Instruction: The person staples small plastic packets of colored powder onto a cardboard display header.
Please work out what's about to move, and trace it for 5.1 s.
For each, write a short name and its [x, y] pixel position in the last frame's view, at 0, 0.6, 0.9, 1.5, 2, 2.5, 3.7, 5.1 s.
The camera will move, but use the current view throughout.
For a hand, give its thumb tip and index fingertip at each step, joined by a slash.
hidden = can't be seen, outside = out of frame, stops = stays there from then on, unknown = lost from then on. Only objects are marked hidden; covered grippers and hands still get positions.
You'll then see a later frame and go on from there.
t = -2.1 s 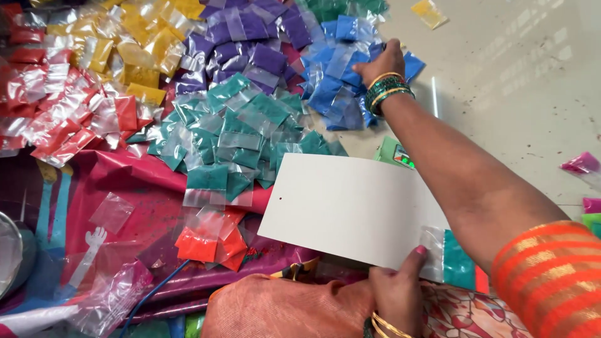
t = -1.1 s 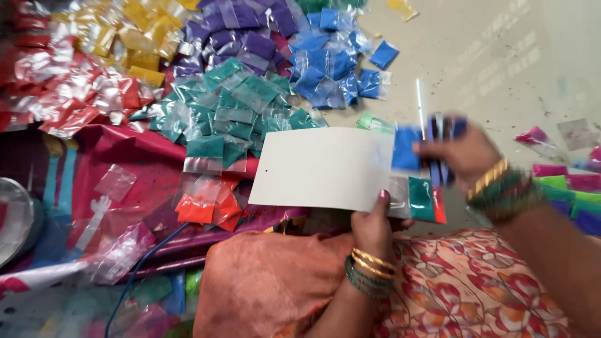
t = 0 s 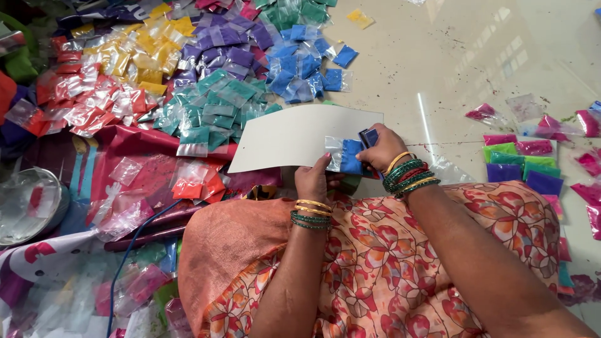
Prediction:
white cardboard display card: [308, 139] [307, 137] [302, 137] [277, 127] [274, 118] [288, 114] [292, 119] [293, 154]
blue powder packet: [347, 156] [348, 156] [347, 156] [334, 134] [337, 127] [351, 133] [348, 141] [335, 159]
blue stapler: [369, 143] [370, 142] [367, 143] [358, 192] [344, 178] [346, 174] [340, 177] [425, 164]
left hand: [328, 153]/[330, 159] [329, 155]/[327, 157] [328, 156]/[327, 159] [314, 143]/[318, 152] [317, 140]/[324, 149] [328, 145]/[333, 151] [329, 145]/[320, 138] [313, 159]/[309, 157]
right hand: [359, 157]/[368, 141] [360, 156]/[367, 141] [361, 156]/[370, 138] [354, 177]/[346, 182] [338, 165]/[326, 164] [340, 151]/[336, 149] [332, 159]/[335, 150] [440, 135]/[441, 125]

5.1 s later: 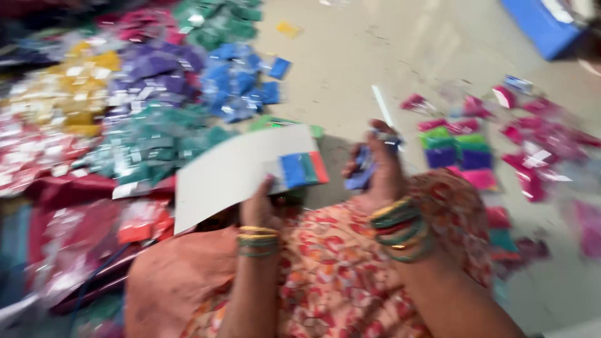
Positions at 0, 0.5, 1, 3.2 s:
white cardboard display card: [246, 174] [258, 174] [258, 174] [258, 192]
blue powder packet: [290, 171] [311, 183] hidden hidden
blue stapler: [366, 166] [334, 187] [264, 183] [274, 187]
left hand: [267, 175]/[264, 173] [290, 185]/[293, 188] [288, 190]/[289, 191] [284, 216]/[282, 213]
right hand: [373, 137]/[375, 125] [328, 150]/[328, 146] [252, 156]/[246, 159] [268, 163]/[258, 159]

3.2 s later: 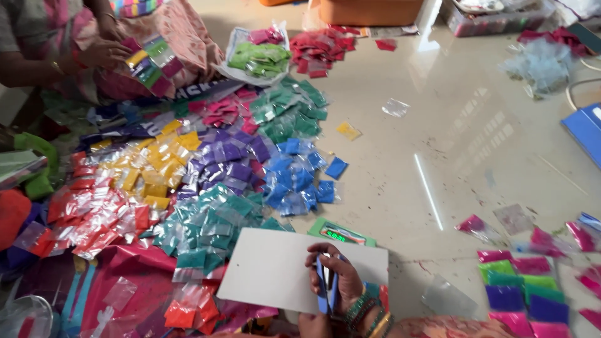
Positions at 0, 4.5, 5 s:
left hand: [324, 303]/[322, 297] [271, 176]/[254, 163] [269, 176]/[252, 163]

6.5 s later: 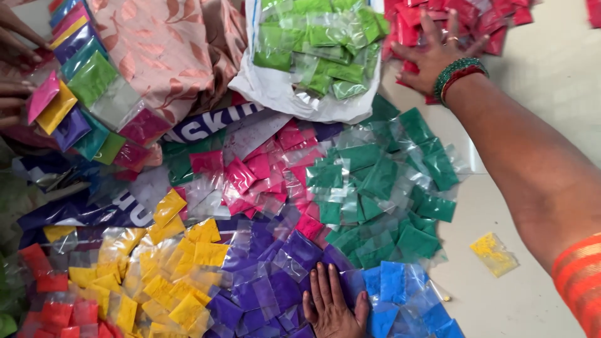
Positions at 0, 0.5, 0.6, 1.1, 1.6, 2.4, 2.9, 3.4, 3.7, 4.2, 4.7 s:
bunch of red powder packets: [443, 58] [490, 94] [502, 110] [542, 139] [550, 175] outside stops
red powder packet: hidden [436, 86] [434, 103] [477, 157] [477, 157] [477, 157] [537, 196] hidden hidden hidden hidden
bunch of light green powder packets: [336, 56] [336, 56] [336, 56] [336, 56] [336, 56] [336, 56] [336, 56] [336, 56] [336, 56] [327, 46] [335, 58]
dark green powder packet: hidden hidden hidden hidden hidden hidden [504, 148] [590, 137] stops
right hand: [394, 75]/[395, 38] [449, 132]/[453, 105] [460, 156]/[461, 128] [456, 161]/[468, 135] [504, 153]/[524, 127] [496, 286]/[513, 264] [516, 212]/[521, 190] outside [472, 215]/[483, 197] [318, 85]/[312, 24] [342, 68]/[328, 57]

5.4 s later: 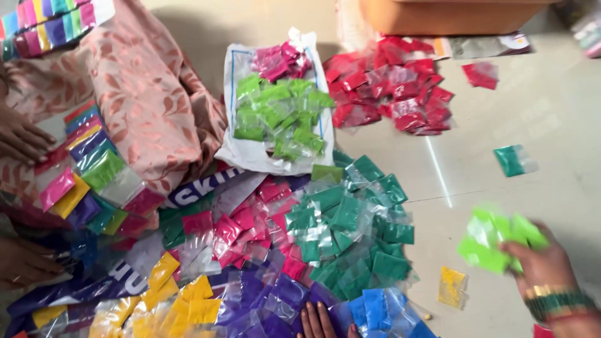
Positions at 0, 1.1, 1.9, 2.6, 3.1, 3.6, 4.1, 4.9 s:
bunch of light green powder packets: [498, 240] [506, 287] [535, 293] stops
bunch of pink powder packets: [241, 235] [241, 235] [241, 235] [259, 230] [270, 250] outside outside outside
left hand: [350, 321]/[318, 302] [358, 316]/[326, 294] [363, 317]/[330, 294] [366, 321]/[333, 297] outside/[341, 314] [378, 330]/[344, 307] [337, 284]/[357, 278] [368, 291]/[328, 273]
right hand: [503, 247]/[518, 221] [491, 321]/[490, 278] [349, 295]/[338, 257] [266, 229]/[254, 222] [296, 261]/[292, 238] outside outside outside

